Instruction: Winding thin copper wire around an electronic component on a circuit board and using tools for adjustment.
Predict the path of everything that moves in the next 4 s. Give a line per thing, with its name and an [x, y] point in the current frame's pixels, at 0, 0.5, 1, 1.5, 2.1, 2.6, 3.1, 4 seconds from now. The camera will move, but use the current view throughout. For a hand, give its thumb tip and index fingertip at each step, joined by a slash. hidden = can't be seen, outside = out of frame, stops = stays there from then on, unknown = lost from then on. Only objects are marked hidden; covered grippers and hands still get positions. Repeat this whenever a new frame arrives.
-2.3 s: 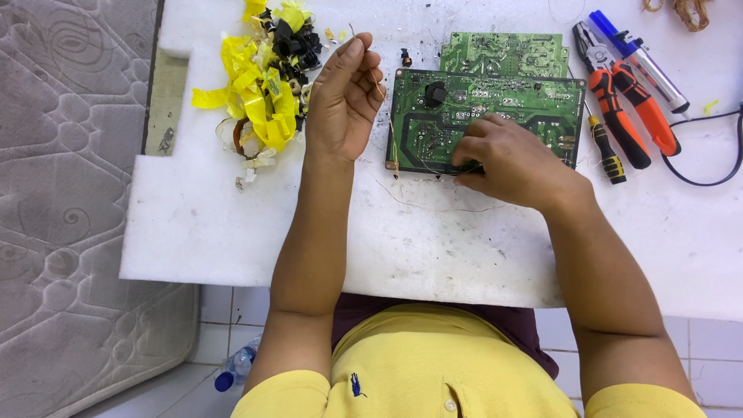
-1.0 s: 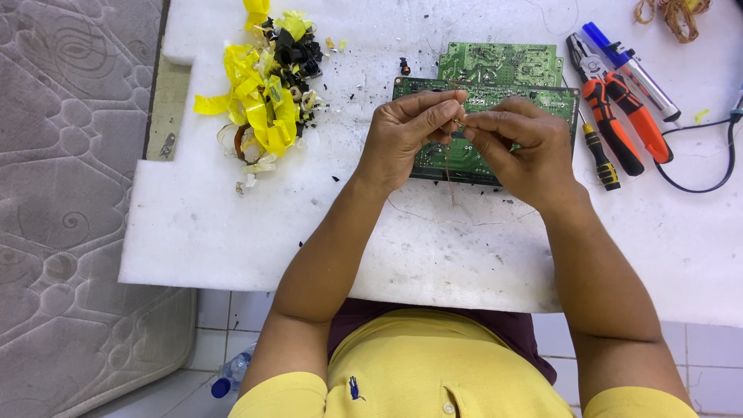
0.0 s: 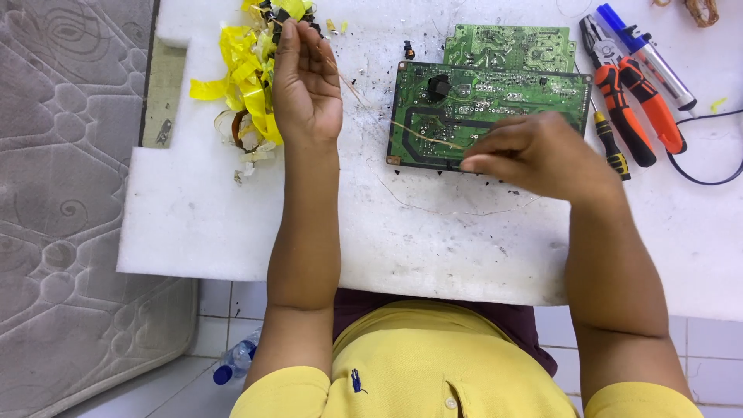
thin copper wire: [395, 123] [322, 140] [431, 135] [437, 114] [428, 128] [458, 118] [466, 116] [407, 104]
left hand: [290, 32]/[295, 22] [273, 32]/[285, 15] [444, 81]/[449, 75] [435, 76]/[443, 63] [444, 83]/[448, 61] [469, 105]/[477, 94] [475, 117]/[482, 104] [409, 62]/[416, 47]
right hand: [463, 169]/[462, 158] [412, 170]/[419, 168] [490, 83]/[487, 102] [451, 120]/[464, 139] [445, 129]/[459, 144] [486, 94]/[481, 85] [477, 104]/[475, 88] outside

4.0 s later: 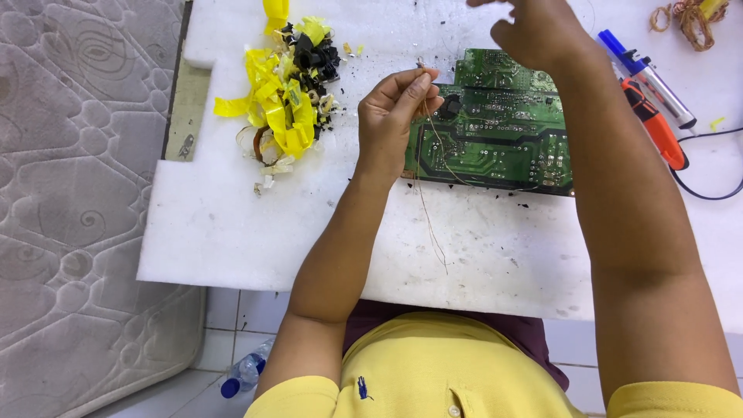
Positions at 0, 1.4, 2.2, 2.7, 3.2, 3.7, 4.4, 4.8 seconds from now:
thin copper wire: [423, 122] [460, 124] [467, 102] [481, 119] [480, 141] [481, 147] [446, 116] [497, 116]
left hand: [425, 83]/[431, 70] [467, 102]/[472, 89] [465, 109]/[467, 94] [457, 109]/[470, 104] [479, 155]/[486, 151] [474, 162]/[486, 160] [438, 85]/[445, 66] [485, 130]/[505, 119]
right hand: [504, 22]/outside [470, 114]/[475, 106] [472, 118]/[472, 105] [504, 117]/[494, 119] [500, 146]/[486, 138] [495, 147]/[485, 142] [459, 140]/[457, 134] [508, 112]/[504, 108]

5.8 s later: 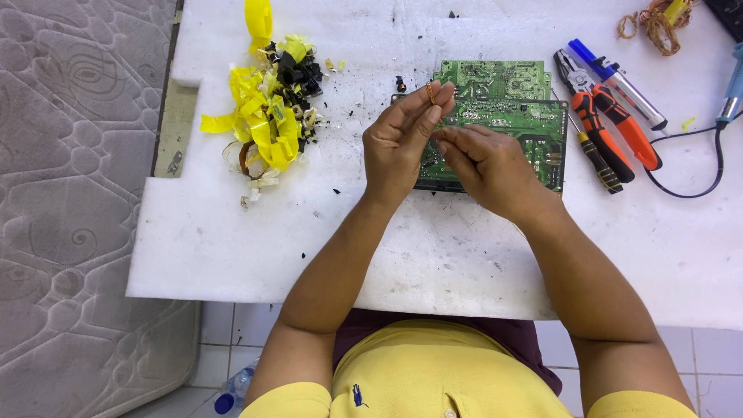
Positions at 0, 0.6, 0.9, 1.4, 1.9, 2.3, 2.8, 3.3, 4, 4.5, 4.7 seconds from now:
thin copper wire: [432, 95] [471, 116] [475, 135] [450, 117] [438, 97] [429, 90] [462, 120] [422, 103] [442, 134] [425, 93] [445, 105]
left hand: [440, 115]/[439, 83] [456, 137]/[472, 114] [472, 153]/[486, 133] [451, 129]/[461, 108] [444, 116]/[441, 89] [431, 107]/[434, 84] [458, 137]/[467, 122] [421, 114]/[425, 102] [435, 132]/[443, 138] [426, 113]/[434, 88] [440, 126]/[450, 101]
right hand: [438, 143]/[434, 131] [479, 127]/[476, 123] [476, 124]/[481, 118] [465, 126]/[455, 119] [441, 146]/[437, 116] [446, 149]/[438, 139] [493, 134]/[500, 149] [539, 88]/[572, 44] [467, 117]/[464, 110] [442, 152]/[439, 145] [461, 136]/[457, 131]

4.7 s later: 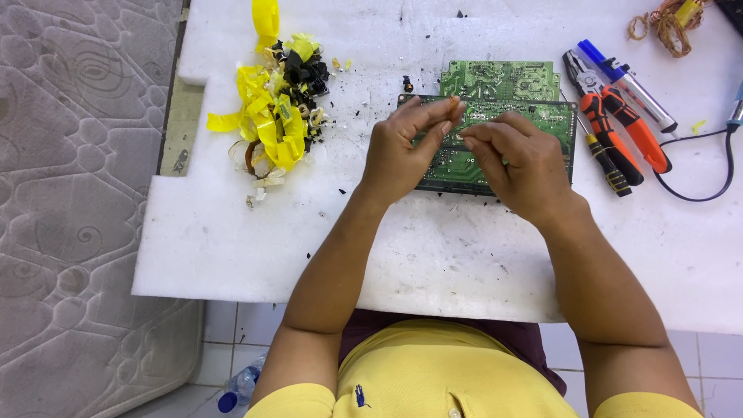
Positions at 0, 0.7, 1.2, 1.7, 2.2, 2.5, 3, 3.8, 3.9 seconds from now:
thin copper wire: [453, 106] [441, 98] [472, 121] [461, 124] [448, 99] [463, 110] [471, 126] [459, 143] [461, 143]
left hand: [448, 126]/[458, 101] [444, 117]/[450, 89] [461, 139]/[478, 118] [460, 140]/[472, 124] [447, 116]/[455, 96] [456, 125]/[466, 108] [464, 134]/[475, 121] [460, 139]/[460, 127] [461, 140]/[462, 126]
right hand: [469, 137]/[465, 132] [441, 146]/[437, 141] [483, 122]/[479, 118] [475, 117]/[471, 115] [458, 138]/[451, 134] [468, 128]/[464, 123] [477, 122]/[482, 117] [470, 131]/[469, 125] [471, 125]/[470, 121]

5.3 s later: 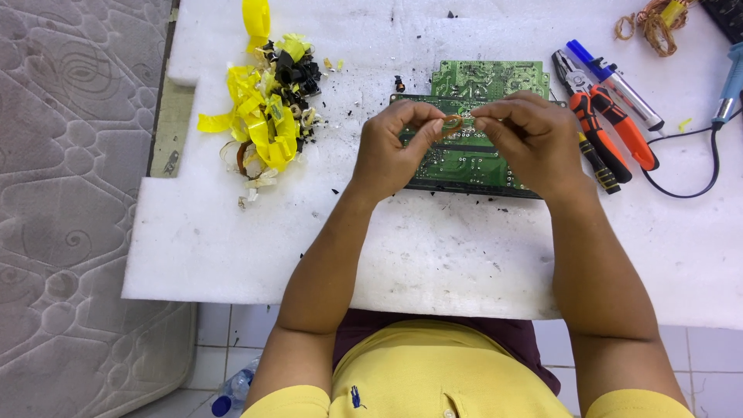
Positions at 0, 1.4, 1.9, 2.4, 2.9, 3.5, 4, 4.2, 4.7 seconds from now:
thin copper wire: [452, 122] [462, 112] [432, 105] [481, 144] [447, 110] [462, 115] [451, 125] [437, 116] [434, 102]
left hand: [439, 123]/[442, 120] [448, 121]/[451, 115] [422, 110]/[426, 110] [467, 145]/[470, 140] [433, 115]/[435, 111] [449, 123]/[452, 118] [443, 135]/[449, 126] [434, 120]/[439, 113] [429, 107]/[433, 100]
right hand: [477, 116]/[478, 112] [457, 123]/[457, 117] [458, 146]/[459, 149] [478, 124]/[480, 122] [473, 119]/[471, 115] [452, 131]/[457, 131] [465, 138]/[465, 144] [467, 134]/[469, 143] [445, 147]/[439, 150]

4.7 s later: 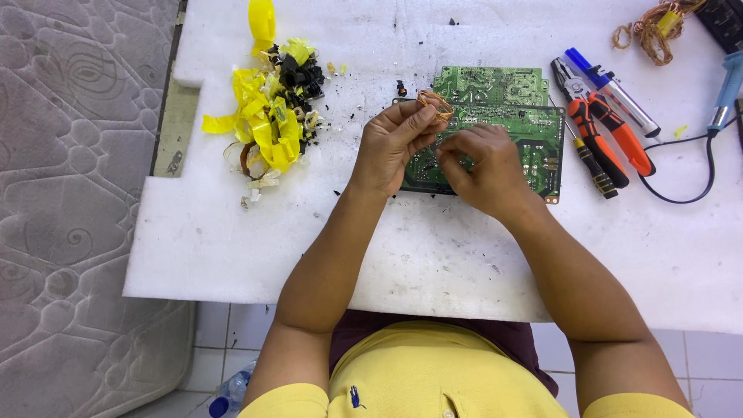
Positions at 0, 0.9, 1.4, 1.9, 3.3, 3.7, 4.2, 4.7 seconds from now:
thin copper wire: [434, 106] [456, 123] [466, 134] [457, 129] [443, 173] [437, 153] [446, 158] [432, 147]
left hand: [429, 110]/[433, 104] [446, 121]/[438, 89] [462, 140]/[469, 126] [443, 124]/[454, 120] [459, 188]/[463, 173] [446, 155]/[448, 147] [455, 162]/[458, 155] [447, 152]/[447, 141]
right hand: [445, 150]/[439, 152] [462, 133]/[467, 120] [473, 134]/[472, 111] [464, 140]/[465, 114] [470, 178]/[472, 148] [461, 157]/[447, 159] [467, 151]/[459, 158] [493, 126]/[487, 139]

